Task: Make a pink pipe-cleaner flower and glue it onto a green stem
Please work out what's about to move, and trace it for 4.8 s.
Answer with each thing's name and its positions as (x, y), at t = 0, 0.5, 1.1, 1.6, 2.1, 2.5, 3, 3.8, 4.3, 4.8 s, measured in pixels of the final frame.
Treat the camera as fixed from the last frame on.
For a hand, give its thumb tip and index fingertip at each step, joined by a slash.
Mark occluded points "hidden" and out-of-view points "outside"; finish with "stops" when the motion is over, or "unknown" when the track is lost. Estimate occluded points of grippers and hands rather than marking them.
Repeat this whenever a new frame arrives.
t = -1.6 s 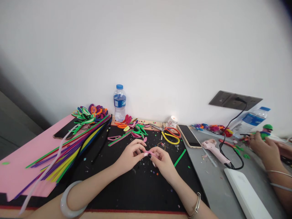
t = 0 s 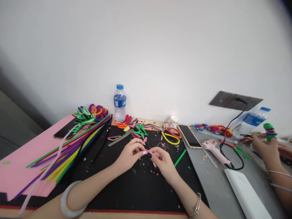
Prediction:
right hand: (149, 155)/(149, 154) (150, 155)/(149, 154) (150, 156)/(148, 155) (150, 153)/(149, 153) (151, 152)/(151, 157) (153, 151)/(153, 156) (152, 152)/(152, 158) (158, 149)/(156, 148) (207, 144)/(207, 135) (211, 152)/(214, 148)

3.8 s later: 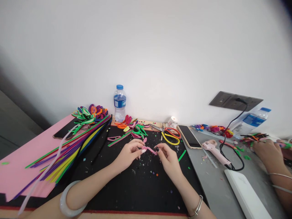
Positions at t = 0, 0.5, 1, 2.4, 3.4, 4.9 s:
short pink pipe cleaner: (150, 149) (149, 148) (150, 148) (151, 157) stops
pink hot glue gun: (214, 151) (214, 151) (213, 147) (173, 155) stops
left hand: (146, 150)/(145, 151) (145, 149)/(142, 154) (146, 148)/(142, 153) (148, 157)/(148, 159) stops
right hand: (158, 149)/(156, 149) (206, 144)/(207, 136) (210, 152)/(213, 149) (169, 162)/(164, 157) stops

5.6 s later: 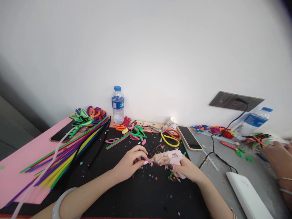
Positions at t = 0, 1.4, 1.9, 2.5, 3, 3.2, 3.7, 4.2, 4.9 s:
short pink pipe cleaner: (150, 161) (149, 164) (149, 165) (149, 165) (149, 166) (149, 166) (149, 166) (150, 168) (150, 169)

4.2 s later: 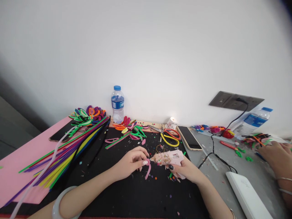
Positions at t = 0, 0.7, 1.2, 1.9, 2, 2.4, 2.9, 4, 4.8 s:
right hand: (168, 165)/(164, 163) (168, 166)/(167, 165) (168, 166)/(168, 167) (168, 166)/(172, 169) (169, 166)/(172, 169) (169, 166)/(170, 168) (168, 165)/(170, 169) (169, 165)/(169, 167) (169, 167)/(172, 169)

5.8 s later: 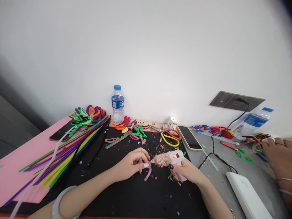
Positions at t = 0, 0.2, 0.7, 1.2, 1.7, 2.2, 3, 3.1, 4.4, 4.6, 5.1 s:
short pink pipe cleaner: (150, 170) (150, 170) (150, 170) (150, 170) (150, 170) (150, 169) (150, 168) (150, 168) (149, 165) stops
left hand: (149, 164)/(146, 169) (149, 164)/(146, 169) (149, 164)/(146, 168) (149, 164)/(146, 168) (149, 164)/(145, 169) (149, 164)/(146, 168) (148, 162)/(145, 167) (148, 163)/(145, 167) (148, 160)/(145, 164) stops
right hand: (170, 165)/(171, 169) (170, 165)/(172, 169) (170, 165)/(171, 169) (170, 165)/(169, 165) (170, 165)/(169, 166) (170, 165)/(168, 163) (171, 162)/(164, 155) (171, 164)/(163, 155) (167, 164)/(163, 158) (167, 163)/(161, 156) (170, 166)/(164, 166)

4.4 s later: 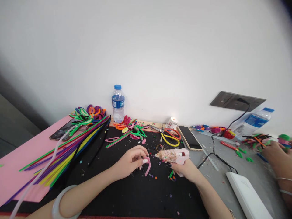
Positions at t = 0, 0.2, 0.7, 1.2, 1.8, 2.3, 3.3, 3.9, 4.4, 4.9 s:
pink hot glue gun: (174, 156) (173, 157) (170, 158) stops
right hand: (167, 164)/(164, 157) (167, 163)/(162, 156) (170, 166)/(165, 166) (170, 166)/(161, 163) (169, 167)/(158, 161) (169, 167)/(159, 162) (170, 167)/(161, 164) (168, 165)/(163, 164) (169, 166)/(162, 165) (169, 166)/(162, 166)

